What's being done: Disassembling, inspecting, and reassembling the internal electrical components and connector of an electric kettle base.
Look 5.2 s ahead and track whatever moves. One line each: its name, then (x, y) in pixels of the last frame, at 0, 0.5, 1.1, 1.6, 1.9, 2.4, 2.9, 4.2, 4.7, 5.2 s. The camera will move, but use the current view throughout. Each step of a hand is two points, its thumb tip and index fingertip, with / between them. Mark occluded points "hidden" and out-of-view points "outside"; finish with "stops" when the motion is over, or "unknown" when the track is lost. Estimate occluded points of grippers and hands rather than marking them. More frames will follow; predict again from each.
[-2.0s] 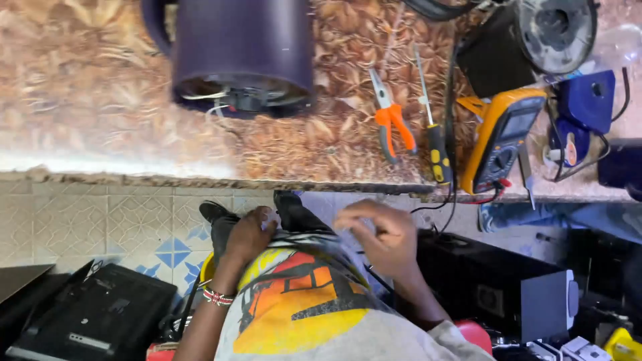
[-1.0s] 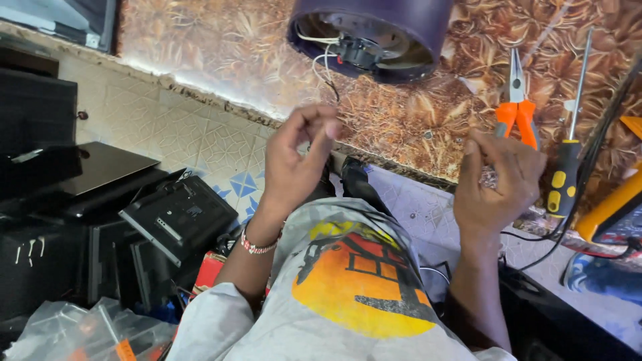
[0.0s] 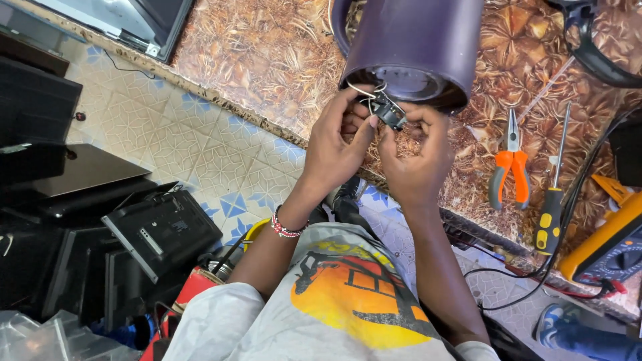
black round kettle connector: (388, 111) (387, 136) (387, 135) (414, 138) (433, 143) (424, 130) (416, 133) (406, 126) stops
left hand: (373, 119)/(367, 90) (371, 139)/(375, 126) (364, 141)/(365, 135) (374, 135)/(370, 141) (370, 131)/(362, 140) (371, 130)/(373, 128) (387, 128)/(387, 123) (382, 124)/(384, 128) (384, 122)/(384, 123) (380, 125)/(384, 122)
right hand: (390, 127)/(406, 115) (393, 153)/(398, 138) (362, 152)/(394, 121) (380, 139)/(396, 115) (398, 144)/(415, 116) (435, 136)/(424, 123) (439, 137)/(418, 117) (401, 126)/(403, 118) (404, 131)/(405, 119) (411, 132)/(402, 120)

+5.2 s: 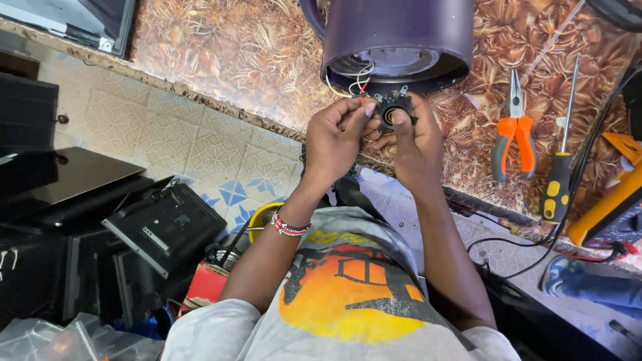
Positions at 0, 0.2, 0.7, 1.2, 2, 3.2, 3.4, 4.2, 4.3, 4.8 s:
black round kettle connector: (395, 111) (394, 112) (396, 111) (397, 114) (396, 117) (336, 83) (375, 103) (378, 95) (393, 90) (419, 99)
left hand: (369, 107)/(373, 102) (370, 106)/(373, 102) (374, 110)/(375, 107) (375, 109)/(377, 112) (369, 101)/(368, 108) (282, 80)/(291, 55) (336, 90)/(333, 102) (339, 94)/(340, 87) (380, 107)/(374, 114) (384, 101)/(389, 124)
right hand: (404, 112)/(394, 97) (403, 112)/(393, 98) (402, 117)/(397, 98) (397, 110)/(403, 87) (416, 123)/(408, 131) (410, 129)/(394, 121) (414, 132)/(402, 144) (411, 126)/(405, 119) (408, 116)/(408, 94) (417, 103)/(418, 118)

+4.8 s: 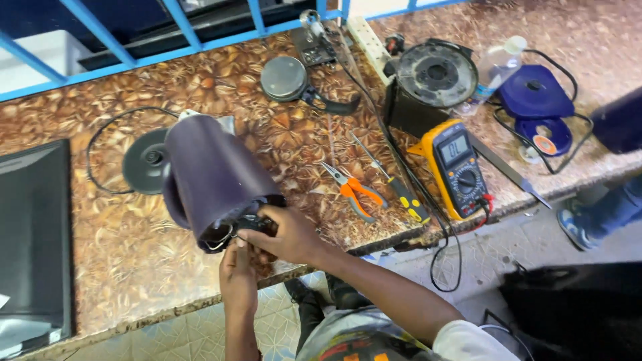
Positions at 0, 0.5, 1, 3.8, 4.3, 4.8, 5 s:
black round kettle connector: (255, 224) (252, 241) (246, 241) hidden hidden hidden (221, 262)
small clear tester screwdriver: hidden hidden hidden (600, 126) (615, 95) outside (543, 294)
left hand: (240, 237)/(258, 245) (236, 242)/(250, 238) (227, 242)/(240, 229) unknown
right hand: (241, 232)/(259, 234) (243, 248)/(244, 249) (233, 237)/(241, 249) (579, 265)/(568, 268) outside outside (566, 255)/(536, 266)

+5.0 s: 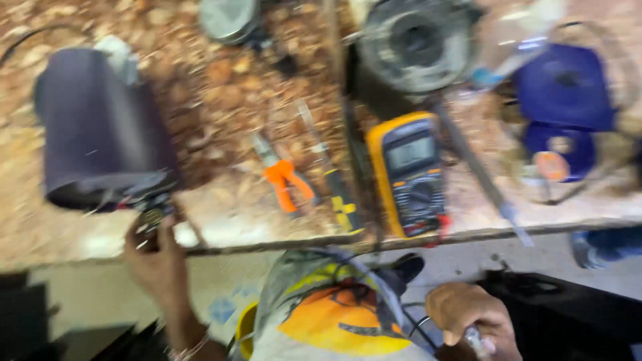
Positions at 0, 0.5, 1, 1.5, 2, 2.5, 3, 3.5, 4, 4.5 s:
black round kettle connector: (152, 213) (139, 183) (131, 211) (119, 209) (127, 210) stops
small clear tester screwdriver: (478, 341) (267, 215) (261, 194) (253, 202) (251, 205) (252, 209) stops
left hand: (167, 218)/(144, 216) (128, 195)/(136, 190) (134, 208)/(140, 196) (118, 210)/(126, 195) (126, 211)/(134, 197) stops
right hand: (485, 340)/(452, 334) (180, 230)/(185, 207) (160, 203)/(155, 191) (147, 203)/(149, 196) (147, 205)/(147, 198) (159, 213)/(153, 202) (152, 210)/(151, 201) (157, 208)/(155, 199) stops

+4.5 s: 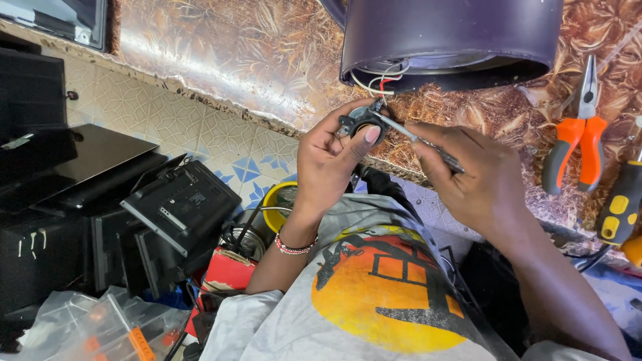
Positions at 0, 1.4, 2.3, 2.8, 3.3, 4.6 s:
black round kettle connector: (363, 123) (361, 121) (380, 152) outside outside outside
small clear tester screwdriver: (417, 140) (405, 139) (480, 179) outside outside outside
left hand: (374, 132)/(372, 104) (375, 130)/(372, 105) (398, 169)/(393, 140) outside outside outside
right hand: (416, 149)/(410, 127) (405, 154)/(410, 139) (480, 196)/(476, 175) outside outside outside

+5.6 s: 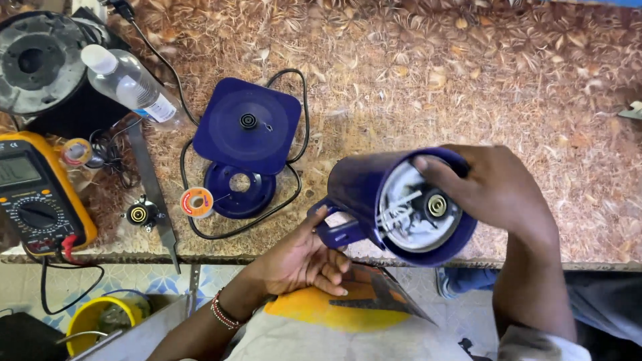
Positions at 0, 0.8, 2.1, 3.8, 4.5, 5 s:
blue kettle with red-trimmed lid: (399, 204) (384, 178) (395, 177) (403, 220) stops
orange-handled needle-nose pliers: hidden hidden hidden outside (371, 168) (522, 157)
left hand: (321, 209)/(347, 256) (330, 226)/(323, 178) (391, 240)/(369, 158) outside (398, 192)/(337, 131) (521, 141)/(556, 91)
right hand: (421, 162)/(420, 177) (439, 178)/(440, 147) (423, 174)/(411, 156) unknown

